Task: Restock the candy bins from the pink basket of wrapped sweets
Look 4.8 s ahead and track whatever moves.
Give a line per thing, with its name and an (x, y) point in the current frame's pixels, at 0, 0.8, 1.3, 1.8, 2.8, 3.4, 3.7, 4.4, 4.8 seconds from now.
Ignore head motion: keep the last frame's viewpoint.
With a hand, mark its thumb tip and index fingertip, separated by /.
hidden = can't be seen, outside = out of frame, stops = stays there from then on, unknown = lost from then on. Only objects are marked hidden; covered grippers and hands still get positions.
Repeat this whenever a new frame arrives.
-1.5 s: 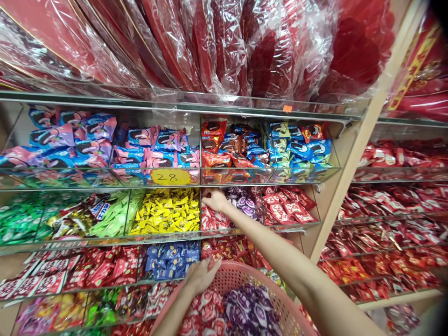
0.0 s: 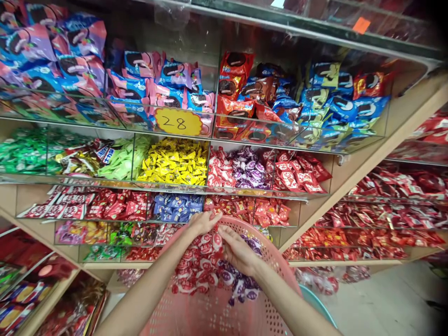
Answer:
pink perforated basket: (221, 286) (221, 287) (223, 279) (223, 269) (225, 268) (221, 279) (222, 284) (221, 288) (222, 290)
red and white wrapped sweet: hidden hidden hidden hidden (227, 182) (223, 220) (218, 241) hidden hidden
right hand: (220, 230)/(217, 229) (203, 254)/(204, 246) (193, 252)/(192, 239) (222, 165)/(217, 162) (225, 189)/(230, 182) (219, 223)/(217, 212) (219, 244)/(217, 235) (209, 263)/(207, 254) (192, 283)/(190, 270)

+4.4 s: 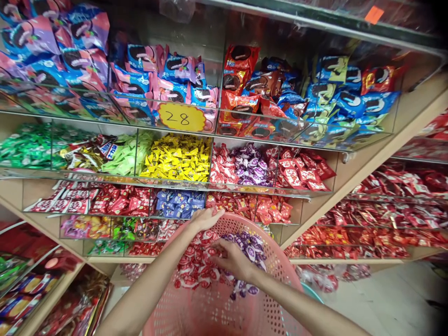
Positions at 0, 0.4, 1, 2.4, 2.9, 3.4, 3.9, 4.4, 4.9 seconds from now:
pink perforated basket: (223, 283) (224, 284) (223, 286) (223, 269) (226, 261) (226, 261) (225, 271) (225, 273) (223, 281)
red and white wrapped sweet: hidden hidden hidden hidden hidden hidden (230, 193) (222, 211) (213, 241)
left hand: (224, 212)/(215, 217) (223, 212)/(214, 217) (224, 211)/(213, 221) (222, 212)/(214, 217) (222, 211)/(214, 218) (222, 211)/(213, 218) (223, 211)/(215, 215) (218, 220)/(216, 217) (222, 213)/(214, 217)
right hand: (211, 258)/(209, 250) (194, 277)/(193, 264) (200, 275)/(204, 266) (198, 252)/(205, 238) (222, 147)/(229, 152) (220, 148)/(225, 148) (232, 194)/(233, 185) (223, 220)/(223, 205) (213, 248)/(213, 236)

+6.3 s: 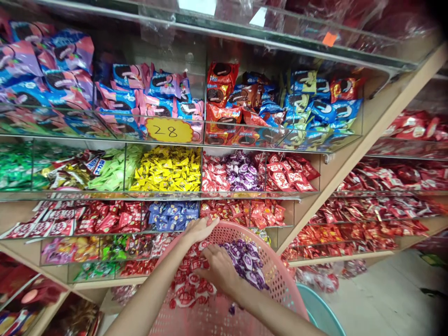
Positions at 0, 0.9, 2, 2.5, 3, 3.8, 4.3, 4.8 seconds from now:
pink perforated basket: (224, 289) (223, 271) (222, 288) (219, 287) (220, 286) (223, 265) (223, 256) (221, 251)
red and white wrapped sweet: hidden (219, 177) (218, 244) hidden hidden hidden hidden hidden
left hand: (217, 221)/(209, 227) (216, 220)/(209, 227) (215, 217)/(211, 226) (215, 215)/(214, 226) (215, 215)/(214, 225) (215, 215)/(214, 219) stops
right hand: (195, 267)/(202, 257) (218, 181)/(223, 179) (217, 250)/(218, 241) (198, 247)/(195, 233) (206, 243)/(202, 230) (207, 165)/(211, 159) (208, 167)/(208, 157) (216, 158)/(215, 155)

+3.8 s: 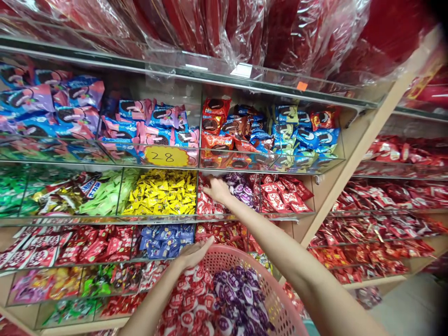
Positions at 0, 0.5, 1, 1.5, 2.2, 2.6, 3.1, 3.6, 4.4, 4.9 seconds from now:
pink perforated basket: (221, 301) (220, 289) (218, 283) (222, 292) outside outside outside (223, 321) (222, 306) (220, 301)
red and white wrapped sweet: hidden hidden (214, 185) (222, 203) (220, 259) (219, 271) hidden hidden hidden hidden
right hand: (204, 187)/(208, 180) (205, 188)/(205, 178) (212, 181)/(211, 177) (228, 208)/(225, 188) (221, 266)/(218, 254) (218, 277)/(217, 267) (213, 268)/(213, 262) (217, 265)/(216, 258) (216, 180)/(212, 178) (208, 179)/(208, 176)

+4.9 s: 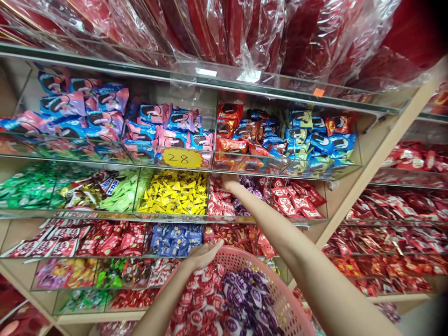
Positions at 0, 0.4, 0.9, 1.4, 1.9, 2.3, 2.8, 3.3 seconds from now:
pink perforated basket: (228, 301) (228, 301) (230, 312) (226, 335) outside (227, 330) (230, 321) (231, 334)
red and white wrapped sweet: hidden hidden (238, 200) (234, 244) (228, 276) hidden hidden hidden
right hand: (218, 181)/(218, 177) (219, 178)/(220, 175) (235, 205)/(234, 196) (243, 248)/(236, 232) (232, 284)/(229, 274) (216, 301)/(221, 289) (269, 279)/(269, 265) outside/(290, 321)

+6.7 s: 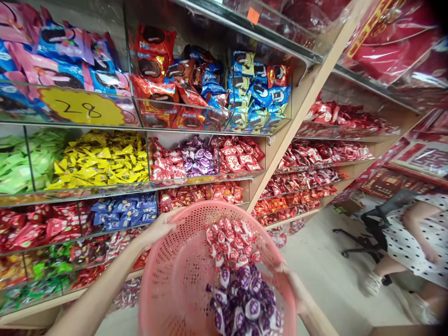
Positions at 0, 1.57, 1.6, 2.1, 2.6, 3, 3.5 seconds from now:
pink perforated basket: (216, 278) (223, 246) (223, 246) (225, 241) (223, 255) (222, 262) (222, 263)
square red candy packet: hidden hidden hidden hidden (259, 160) (266, 157) (212, 223)
left hand: (176, 231)/(188, 208) (219, 189)/(207, 199) (219, 189)/(208, 199) (216, 187)/(208, 199) stops

